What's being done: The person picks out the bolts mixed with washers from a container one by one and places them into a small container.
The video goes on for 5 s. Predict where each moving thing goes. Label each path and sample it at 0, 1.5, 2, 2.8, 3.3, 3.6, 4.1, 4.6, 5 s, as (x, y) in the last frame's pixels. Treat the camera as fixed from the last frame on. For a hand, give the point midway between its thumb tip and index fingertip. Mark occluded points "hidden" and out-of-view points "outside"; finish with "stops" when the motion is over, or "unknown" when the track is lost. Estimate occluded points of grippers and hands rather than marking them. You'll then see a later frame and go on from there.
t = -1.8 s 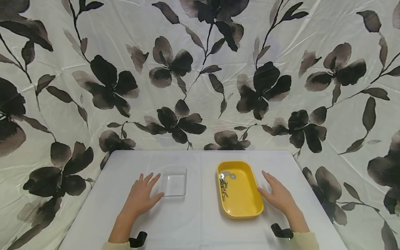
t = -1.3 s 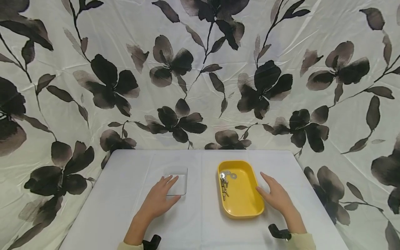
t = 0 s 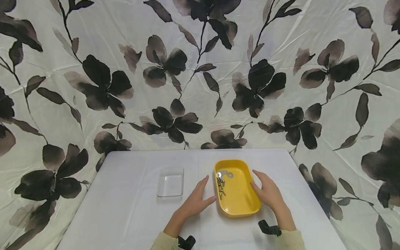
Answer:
short metal bolt: hidden hidden hidden (225, 182) (225, 180) (225, 178) (223, 174) (220, 170) (217, 165)
left hand: (206, 184) (213, 190) (212, 190) (212, 189) (212, 189) (212, 189) (210, 189) (193, 184) (178, 176)
right hand: (245, 176) (221, 175) (218, 183) (220, 182) (220, 179) (220, 178) (218, 174) (216, 170) (213, 167)

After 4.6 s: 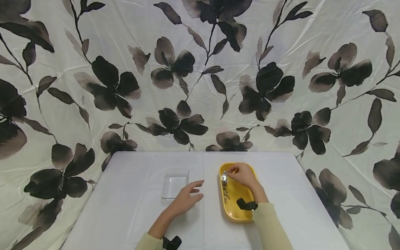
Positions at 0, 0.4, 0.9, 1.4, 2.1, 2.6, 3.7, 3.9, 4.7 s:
short metal bolt: (226, 172) (222, 168) (213, 165) (203, 166) (190, 173) (184, 174) (176, 176) (172, 187) (172, 187)
left hand: (198, 186) (183, 178) (159, 172) (152, 178) (156, 184) (159, 184) (161, 185) (161, 184) (159, 181)
right hand: (221, 173) (218, 169) (209, 166) (199, 167) (187, 172) (181, 173) (175, 176) (175, 176) (186, 172)

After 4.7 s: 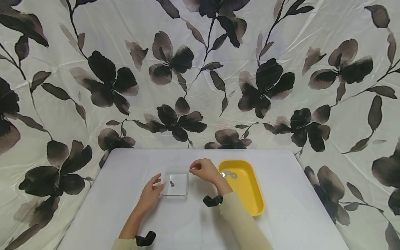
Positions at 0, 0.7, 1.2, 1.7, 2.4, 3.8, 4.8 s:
left hand: (158, 178) (184, 174) (205, 179) (212, 186) (216, 190) stops
right hand: (185, 169) (202, 165) (215, 165) (220, 169) (220, 177) (219, 179) (222, 175)

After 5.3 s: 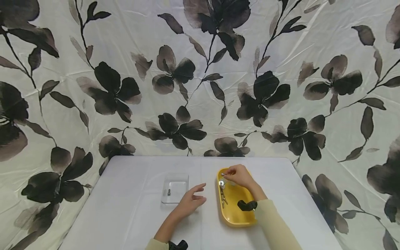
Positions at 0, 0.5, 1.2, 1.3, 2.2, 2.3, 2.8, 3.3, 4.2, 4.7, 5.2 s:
short metal bolt: (223, 174) (212, 170) (193, 167) (191, 166) (177, 171) (176, 173) (173, 177) (174, 197) stops
left hand: (200, 189) (175, 182) (157, 184) (158, 184) (159, 187) (159, 186) (159, 187) (159, 188) (165, 177) (187, 177) (202, 181)
right hand: (218, 175) (207, 171) (189, 167) (187, 167) (173, 172) (172, 172) (168, 176) (170, 176) (189, 168) (206, 166) (216, 169)

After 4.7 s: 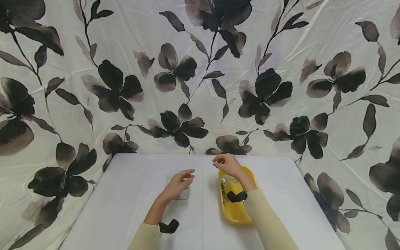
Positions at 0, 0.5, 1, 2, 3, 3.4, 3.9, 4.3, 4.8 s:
long thin metal bolt: hidden hidden hidden hidden (226, 192) (228, 191) (229, 187) (230, 178) (225, 174)
left hand: (188, 174) (204, 179) (214, 186) (218, 193) (218, 194) (218, 195) (218, 194) (217, 193) (207, 180)
right hand: (207, 163) (218, 167) (222, 173) (220, 187) (222, 191) (224, 191) (225, 186) (226, 179) (222, 172)

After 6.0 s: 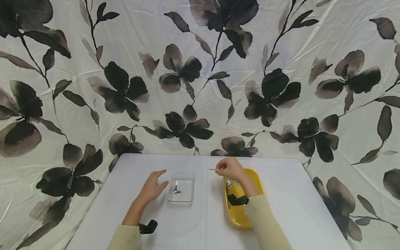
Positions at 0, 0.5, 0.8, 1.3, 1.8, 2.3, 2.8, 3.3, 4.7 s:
long thin metal bolt: (213, 169) (207, 172) (207, 173) (205, 174) (200, 175) (194, 178) (186, 178) (180, 180) hidden
left hand: (162, 174) (156, 178) (158, 181) (160, 183) (163, 184) (165, 185) (165, 185) (165, 184) (173, 177)
right hand: (210, 170) (204, 172) (204, 174) (202, 175) (197, 176) (192, 179) (184, 178) (178, 179) (200, 172)

